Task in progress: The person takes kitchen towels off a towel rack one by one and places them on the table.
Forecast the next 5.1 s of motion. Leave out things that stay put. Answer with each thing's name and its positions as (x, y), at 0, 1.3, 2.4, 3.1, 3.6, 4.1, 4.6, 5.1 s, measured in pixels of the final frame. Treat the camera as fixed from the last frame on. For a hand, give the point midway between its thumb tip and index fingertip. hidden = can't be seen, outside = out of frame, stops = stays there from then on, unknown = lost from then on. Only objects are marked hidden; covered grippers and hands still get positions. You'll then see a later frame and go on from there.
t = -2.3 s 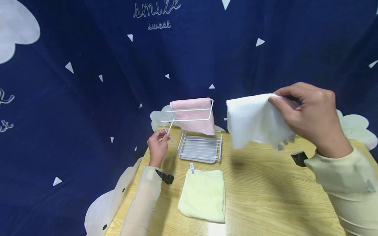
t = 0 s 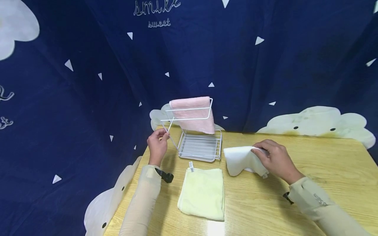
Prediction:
white towel: (245, 161) (244, 177) (248, 191) stops
right hand: (254, 149) (256, 186) (254, 213) (254, 218) (251, 209) (240, 174) (227, 141) (214, 119)

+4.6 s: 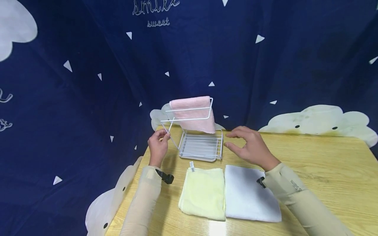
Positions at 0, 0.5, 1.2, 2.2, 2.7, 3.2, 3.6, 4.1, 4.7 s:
pink towel: (194, 113) (194, 113) (194, 113) (194, 113) (194, 113) (192, 115) (192, 114) (191, 111) (189, 105)
right hand: (228, 141) (215, 119) (196, 105) (188, 98) (190, 99) (195, 102) (194, 101) (193, 97) (192, 87)

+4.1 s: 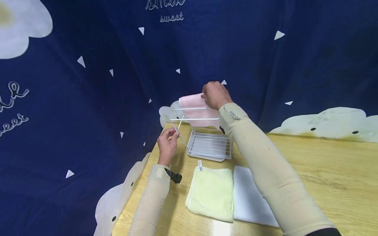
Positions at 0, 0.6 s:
right hand: (205, 96) (203, 85)

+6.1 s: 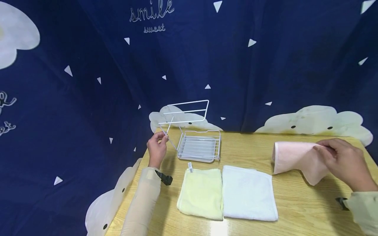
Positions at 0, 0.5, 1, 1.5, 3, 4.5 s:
pink towel: (304, 159) (304, 164) (303, 171) (303, 178) (307, 190) (308, 198)
right hand: (320, 145) (320, 151) (320, 160) (321, 171) (325, 207) (321, 227)

